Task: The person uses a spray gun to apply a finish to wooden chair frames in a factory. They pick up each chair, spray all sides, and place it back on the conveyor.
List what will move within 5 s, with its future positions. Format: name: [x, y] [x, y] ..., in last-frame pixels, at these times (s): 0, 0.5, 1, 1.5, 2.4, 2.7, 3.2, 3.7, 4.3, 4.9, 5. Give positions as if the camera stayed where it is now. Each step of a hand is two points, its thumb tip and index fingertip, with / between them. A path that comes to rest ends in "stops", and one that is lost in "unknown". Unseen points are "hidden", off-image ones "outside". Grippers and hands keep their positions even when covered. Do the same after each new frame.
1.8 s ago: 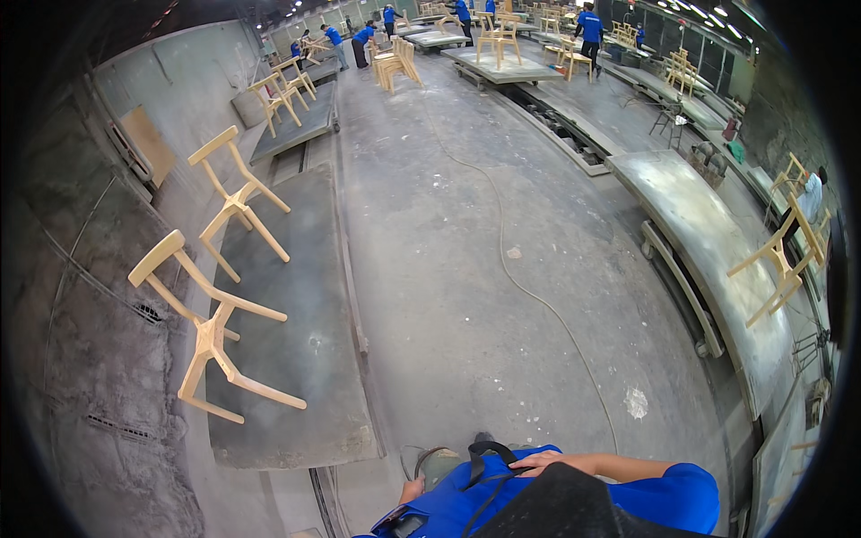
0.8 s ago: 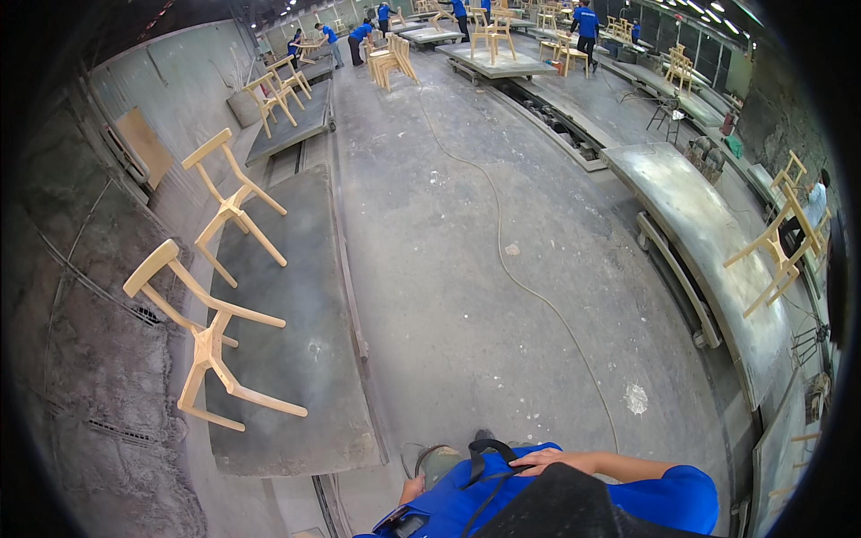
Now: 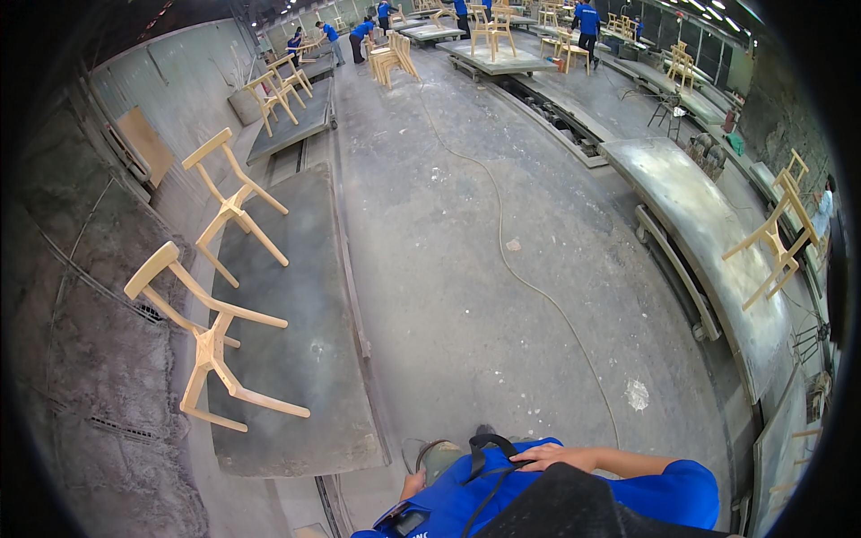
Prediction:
left hand: [425, 468]/[426, 481] [426, 466]/[426, 479] [426, 462]/[425, 476] [424, 460]/[423, 473] [420, 454]/[419, 467] [422, 453]/[419, 465] [419, 448]/[418, 461] [418, 444]/[417, 458] stops

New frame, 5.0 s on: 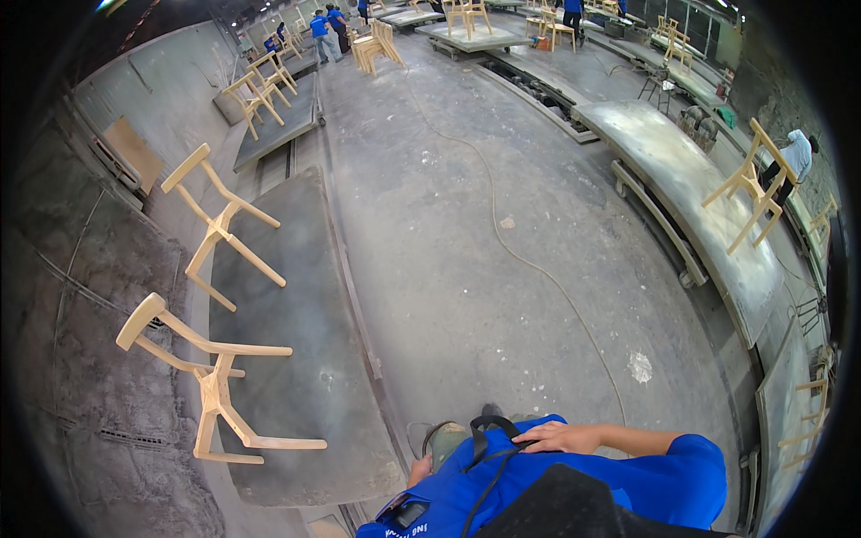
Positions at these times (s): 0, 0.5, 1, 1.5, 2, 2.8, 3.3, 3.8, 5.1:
left hand: [430, 450]/[431, 464] [429, 447]/[429, 461] [428, 443]/[428, 456] [426, 442]/[426, 455] [425, 439]/[425, 453] [422, 433]/[423, 447] [420, 432]/[422, 445] [420, 429]/[421, 443] [415, 421]/[417, 434]
right hand: [554, 472]/[522, 453] [551, 467]/[518, 447] [549, 462]/[516, 441] [545, 456]/[513, 436] [544, 453]/[512, 433] [541, 446]/[507, 423] [539, 438]/[505, 417] unknown

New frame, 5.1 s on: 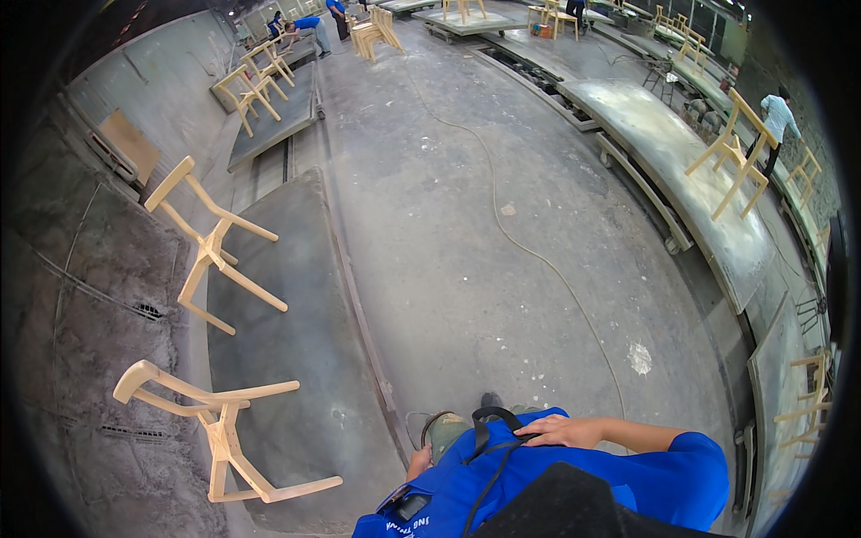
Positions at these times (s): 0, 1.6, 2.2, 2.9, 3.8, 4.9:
left hand: [429, 441]/[431, 454] [425, 434]/[424, 448] stops

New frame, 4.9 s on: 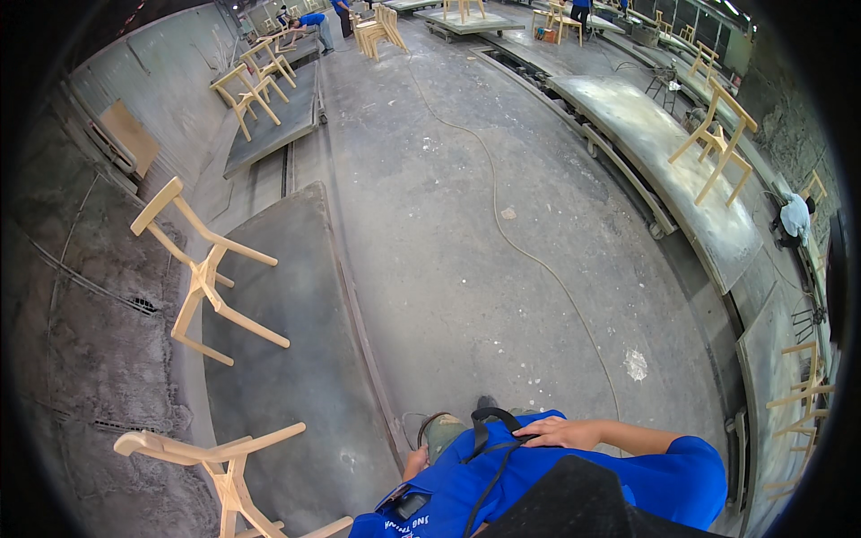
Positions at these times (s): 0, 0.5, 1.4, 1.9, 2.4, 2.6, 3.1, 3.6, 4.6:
light wooden chair frame: [230, 487] [230, 487] [230, 487] [230, 487] [188, 455] [197, 452] [255, 458] [278, 499] outside
metal spray gun with hose: hidden hidden hidden [342, 359] [282, 320] [276, 304] [265, 321] [232, 365] [272, 480]
left hand: [427, 442]/[428, 455] [424, 438]/[427, 453] [374, 417]/[352, 391] [271, 390]/[241, 399] [175, 439]/[177, 462] [243, 447]/[244, 459] [313, 510]/[308, 526] outside [347, 507]/[352, 516]
right hand: [554, 467]/[523, 445] [559, 452]/[527, 431] [367, 402]/[354, 385] [345, 368]/[351, 372] [281, 318]/[288, 332] [269, 290]/[285, 315] [254, 303]/[273, 330] [222, 345]/[240, 371] [260, 466]/[279, 482]

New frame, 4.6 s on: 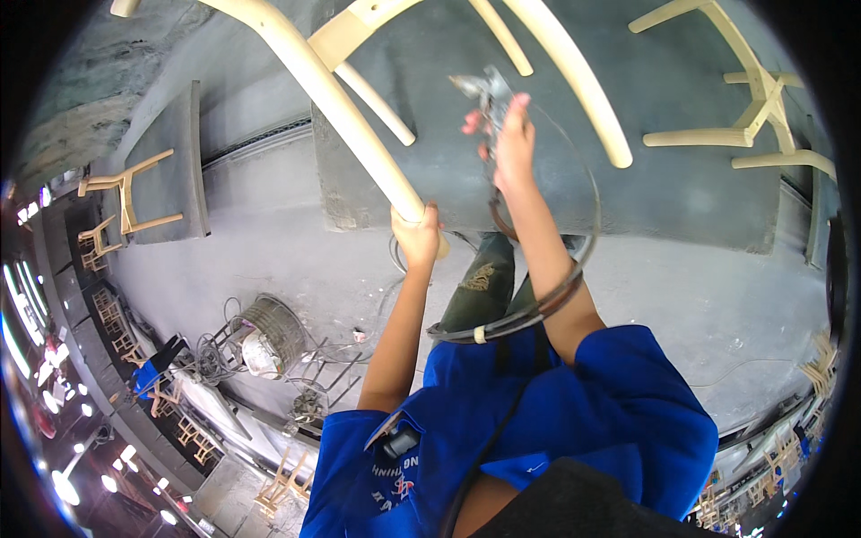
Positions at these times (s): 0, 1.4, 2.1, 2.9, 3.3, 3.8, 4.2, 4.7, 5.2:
light wooden chair frame: [352, 30] [312, 16] outside [358, 26] [360, 29] [374, 45] [386, 104] [392, 126] [396, 92]
metal spray gun with hose: [492, 101] [436, 87] [410, 123] hidden hidden hidden [646, 320] [647, 324] [602, 433]
left hand: [431, 202]/[414, 200] [359, 159]/[357, 160] [377, 176]/[367, 176] [415, 215]/[396, 207] [416, 222]/[398, 215] [390, 233]/[385, 223] [356, 228]/[344, 209] [371, 246]/[352, 226] [350, 197]/[334, 183]
right hand: [523, 95]/[485, 108] [471, 91]/[430, 96] [441, 155]/[420, 115] unknown

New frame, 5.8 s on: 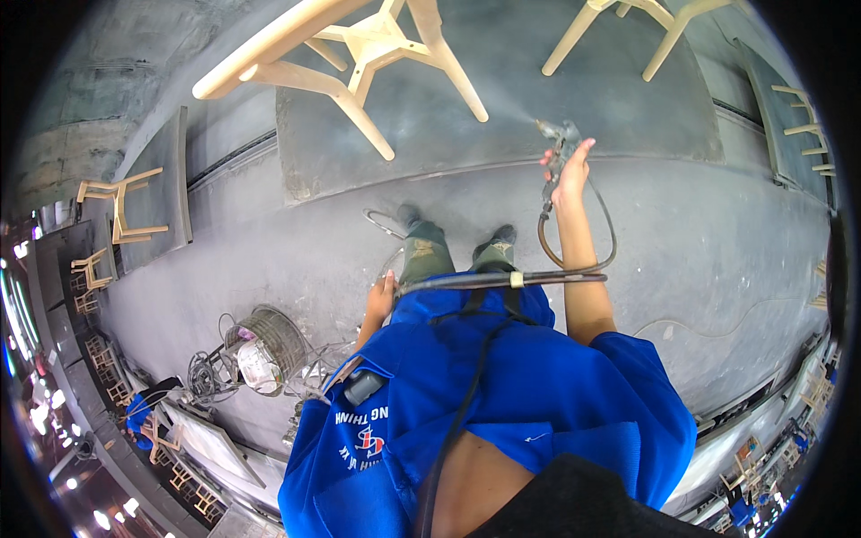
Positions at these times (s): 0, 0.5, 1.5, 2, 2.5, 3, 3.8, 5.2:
light wooden chair frame: [377, 40] [377, 40] [377, 40] [377, 40] [377, 40] [358, 50] [343, 59] [333, 51]
metal spray gun with hose: [561, 148] [516, 178] [426, 199] [212, 155] [483, 209] [441, 241] [534, 125] [496, 143]
left hand: [390, 273]/[396, 287] [331, 246]/[344, 270] [307, 232]/[325, 250] [312, 238]/[332, 255] [267, 179]/[274, 158] [193, 106]/[209, 87] [396, 10]/outside [332, 273]/[336, 277]
right hand: [595, 139]/[559, 144] [554, 185]/[512, 176] [468, 216]/[415, 197] [154, 204]/[250, 140] [477, 251]/[497, 177] [449, 243]/[446, 230] [514, 171]/[555, 108] [533, 150]/[488, 143]

